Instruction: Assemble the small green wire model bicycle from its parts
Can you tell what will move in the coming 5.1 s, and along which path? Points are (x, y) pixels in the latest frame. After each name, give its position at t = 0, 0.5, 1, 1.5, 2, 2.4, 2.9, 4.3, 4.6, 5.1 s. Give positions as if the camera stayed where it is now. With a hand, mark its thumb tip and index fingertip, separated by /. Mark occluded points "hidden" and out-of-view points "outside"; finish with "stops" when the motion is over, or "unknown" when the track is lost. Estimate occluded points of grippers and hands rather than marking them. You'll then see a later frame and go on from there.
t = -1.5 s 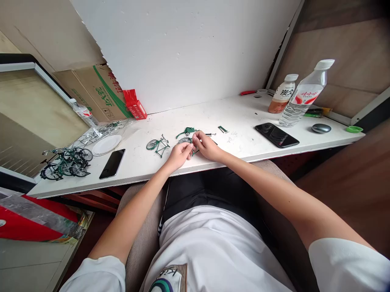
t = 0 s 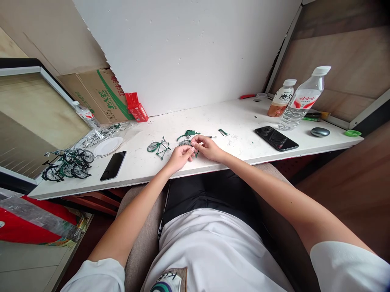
right hand: (192, 143)/(192, 146) (192, 144)/(192, 146) (192, 143)/(192, 147) (192, 143)/(192, 147) (193, 145)/(192, 147) (194, 146)/(193, 146) (192, 144)/(192, 147) (192, 143)/(195, 149) (193, 139)/(196, 148) (206, 134)/(211, 140)

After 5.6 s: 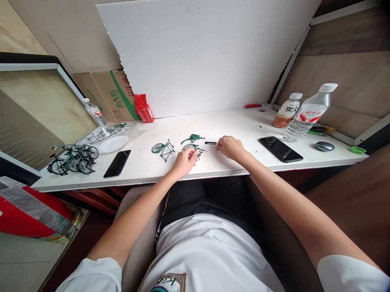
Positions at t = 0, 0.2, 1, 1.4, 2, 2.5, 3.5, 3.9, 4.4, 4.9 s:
small black screwdriver: (211, 144) (210, 143) (204, 148) (203, 147) (201, 148) (201, 148) (208, 143) hidden hidden hidden
left hand: (199, 152)/(198, 157) (199, 152)/(197, 156) (198, 151)/(196, 156) (198, 151)/(196, 158) (198, 152)/(196, 159) (197, 151)/(197, 158) (189, 143)/(190, 150) (188, 144)/(190, 150) (185, 142)/(187, 148) (185, 142)/(188, 148)
right hand: (216, 147)/(221, 149) (210, 140)/(209, 141) (204, 142)/(203, 144) (203, 143)/(203, 145) (205, 141)/(209, 153) (203, 143)/(209, 151) (208, 145)/(211, 147) (205, 148)/(201, 150) (203, 150)/(199, 150) (202, 154)/(192, 147)

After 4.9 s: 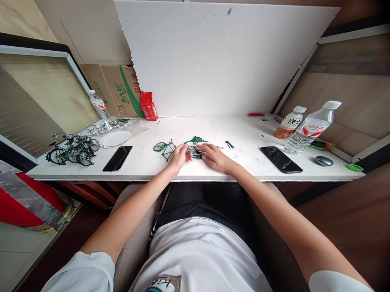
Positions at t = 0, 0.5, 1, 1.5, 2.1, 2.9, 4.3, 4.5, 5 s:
green model bicycle frame half with wheel: (196, 150) (196, 150) (192, 149) (199, 142) (201, 146) hidden hidden hidden hidden
left hand: (188, 143)/(190, 149) (189, 144)/(189, 148) (180, 141)/(179, 145) (182, 141)/(182, 144) (182, 142)/(182, 144) (189, 144)/(189, 146) (194, 147)/(193, 148) (197, 149)/(195, 148) (194, 147)/(191, 147)
right hand: (204, 157)/(195, 149) (204, 154)/(201, 148) (187, 153)/(189, 146) (202, 136)/(201, 142) (202, 142)/(199, 141) (198, 148)/(197, 152) (197, 143)/(196, 146) (199, 141)/(197, 144) (200, 138)/(198, 144)

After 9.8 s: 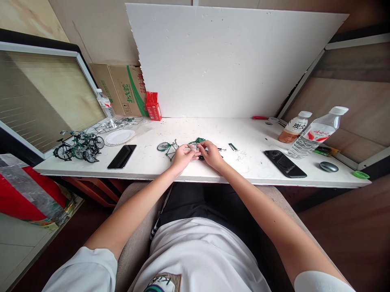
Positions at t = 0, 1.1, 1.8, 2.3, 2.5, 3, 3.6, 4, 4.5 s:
small black screwdriver: (221, 149) (221, 149) (221, 149) (221, 149) (221, 149) (221, 149) (214, 139) (210, 143) (208, 145)
right hand: (198, 145)/(198, 149) (198, 145)/(198, 149) (199, 145)/(199, 148) (198, 146)/(196, 149) (204, 144)/(203, 146) (221, 156)/(222, 155) (221, 139)/(219, 141) (212, 141)/(208, 142) (208, 144)/(207, 148)

